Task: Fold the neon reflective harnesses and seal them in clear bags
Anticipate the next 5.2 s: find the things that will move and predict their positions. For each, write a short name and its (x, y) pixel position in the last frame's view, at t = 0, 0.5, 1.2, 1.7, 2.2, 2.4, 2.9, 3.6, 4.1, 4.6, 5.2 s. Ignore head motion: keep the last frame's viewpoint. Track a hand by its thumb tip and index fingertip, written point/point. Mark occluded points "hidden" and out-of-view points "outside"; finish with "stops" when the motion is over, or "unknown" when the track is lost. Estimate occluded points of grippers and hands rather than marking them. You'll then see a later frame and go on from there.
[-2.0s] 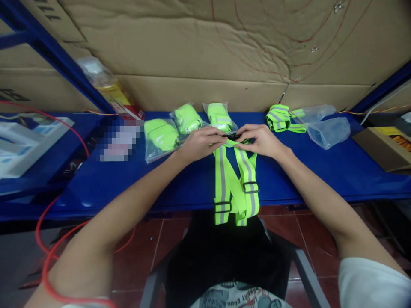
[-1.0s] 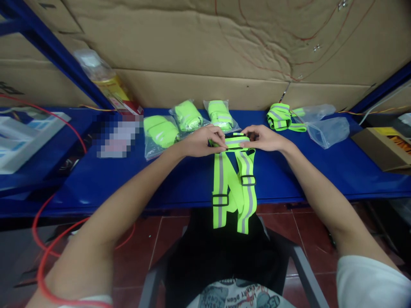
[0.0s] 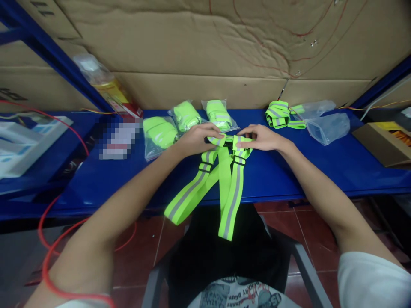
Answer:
neon reflective harness: (223, 167) (226, 162) (224, 157) (224, 154) (224, 152) (224, 150) (226, 149) (229, 145) (233, 144) (235, 144) (239, 147)
left hand: (219, 147)/(224, 140) (219, 146)/(222, 131) (219, 151)/(216, 144) (217, 151)/(220, 135) (220, 153)/(217, 135) (221, 152)/(215, 136) (220, 151)/(214, 134) (217, 148)/(198, 153) (224, 160)/(208, 164) (225, 146)/(221, 132) (229, 154)/(227, 148)
right hand: (236, 148)/(238, 139) (237, 150)/(239, 136) (231, 156)/(235, 144) (226, 154)/(233, 142) (232, 152)/(234, 140) (233, 151)/(234, 139) (232, 150)/(230, 135) (238, 146)/(237, 138) (241, 145)/(239, 133) (242, 145)/(238, 134) (247, 151)/(239, 138)

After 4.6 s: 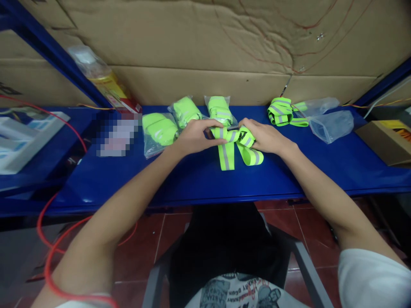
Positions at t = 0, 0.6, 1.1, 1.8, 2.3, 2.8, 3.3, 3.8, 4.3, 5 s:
neon reflective harness: (236, 141) (241, 145) (242, 142) (235, 133) (235, 136) (235, 140) (235, 144) (234, 144) (233, 139) (222, 127)
left hand: (226, 144)/(223, 129) (230, 152)/(228, 145) (229, 148)/(225, 136) (227, 138)/(221, 120) (227, 144)/(224, 128) (227, 151)/(225, 136) (225, 157)/(224, 149) (225, 153)/(227, 134) (224, 152)/(224, 124) (212, 114)/(218, 112)
right hand: (244, 143)/(240, 131) (249, 149)/(241, 135) (248, 153)/(242, 132) (239, 147)/(242, 127) (244, 148)/(238, 130) (238, 145)/(231, 134) (239, 152)/(234, 135) (238, 154)/(236, 140) (237, 152)/(236, 132) (218, 142)/(231, 114)

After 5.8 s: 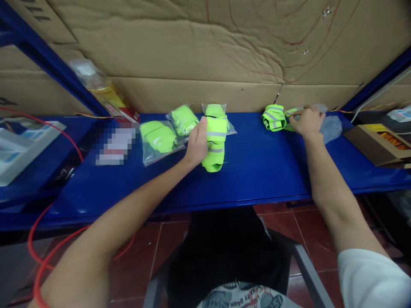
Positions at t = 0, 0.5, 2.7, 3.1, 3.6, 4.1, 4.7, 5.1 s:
neon reflective harness: (215, 143) (216, 144) (217, 144) (224, 144) (225, 143) (228, 138) (235, 126) (234, 127)
clear zip bag: (315, 110) (326, 101) (227, 107) (240, 102) (238, 113) (243, 113) (249, 115) (242, 119)
left hand: (204, 114)/(213, 134) (209, 116)/(213, 136) (220, 123)/(207, 129) (231, 136)/(215, 132) (227, 140)/(215, 134) (227, 143)/(225, 126) (230, 143)/(218, 121) (231, 141)/(220, 125)
right hand: (291, 114)/(289, 118) (302, 110)/(314, 101) (233, 147)/(228, 123) (246, 125)/(237, 109) (224, 140)/(223, 129) (232, 128)/(229, 126) (240, 118)/(235, 120) (235, 123)/(226, 125)

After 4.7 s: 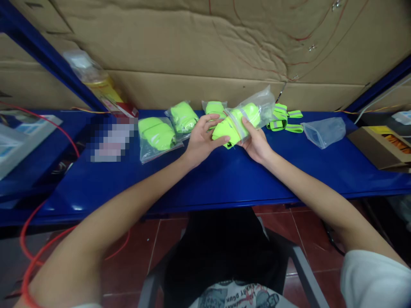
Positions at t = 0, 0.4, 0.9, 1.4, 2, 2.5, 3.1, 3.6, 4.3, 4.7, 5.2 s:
neon reflective harness: (236, 125) (235, 126) (234, 128) (229, 124) (226, 121) (226, 119) (227, 118) (249, 99) (233, 155) (231, 157) (228, 161)
clear zip bag: (250, 114) (243, 118) (237, 121) (229, 126) (227, 122) (227, 122) (227, 120) (251, 99) (233, 149) (231, 153) (228, 158)
left hand: (230, 143)/(218, 119) (232, 141)/(221, 123) (234, 152)/(221, 124) (227, 139)/(228, 127) (224, 137)/(226, 120) (217, 136)/(227, 131) (227, 139)/(218, 107) (226, 137)/(219, 114) (225, 128)/(227, 138) (226, 133)/(224, 136) (226, 135)/(225, 133)
right hand: (241, 116)/(236, 119) (235, 121)/(227, 123) (232, 127)/(223, 131) (225, 133)/(225, 128) (230, 137)/(228, 120) (230, 133)/(228, 123) (232, 136)/(234, 111) (265, 105)/(257, 115) (238, 126)/(251, 144) (238, 122)/(236, 131) (231, 126)/(231, 134)

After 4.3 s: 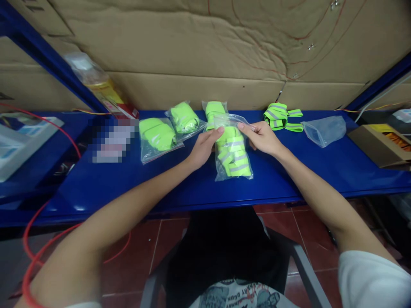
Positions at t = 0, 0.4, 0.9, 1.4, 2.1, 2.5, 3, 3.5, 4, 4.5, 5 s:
neon reflective harness: (232, 154) (231, 156) (228, 160) (228, 159) (224, 158) (225, 158) (228, 154) (230, 154) (230, 155) (234, 157) (250, 164)
clear zip bag: (232, 149) (231, 152) (228, 157) (227, 155) (224, 153) (224, 154) (228, 150) (230, 151) (230, 151) (234, 154) (249, 163)
left hand: (224, 127)/(227, 138) (225, 133)/(224, 136) (226, 134)/(225, 133) (229, 132)/(227, 132) (224, 127)/(223, 131) (226, 130)/(223, 132) (212, 117)/(210, 130) (216, 120)/(210, 128) (219, 125)/(212, 129) (223, 130)/(218, 132) (228, 144)/(225, 145)
right hand: (238, 125)/(251, 143) (238, 122)/(236, 130) (230, 126)/(231, 133) (233, 125)/(232, 132) (235, 123)/(239, 126) (233, 124)/(237, 130) (237, 122)/(241, 127) (232, 124)/(234, 130) (235, 125)/(234, 127) (237, 126)/(236, 128) (239, 135)/(239, 137)

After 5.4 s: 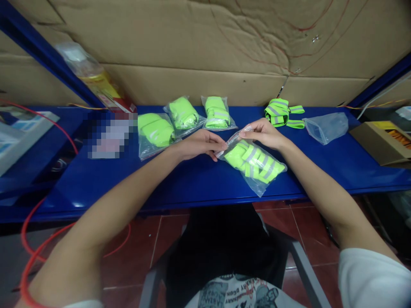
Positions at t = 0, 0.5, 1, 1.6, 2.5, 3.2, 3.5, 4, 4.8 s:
neon reflective harness: (254, 162) (251, 157) (250, 159) stops
clear zip bag: (253, 161) (250, 157) (248, 158) stops
left hand: (231, 149)/(228, 150) (229, 145)/(225, 146) (230, 144)/(228, 144) (233, 144)/(229, 144) (232, 141)/(229, 143) (234, 138)/(229, 141) (233, 141)/(229, 144) (234, 139)/(223, 148) (232, 135)/(219, 149)

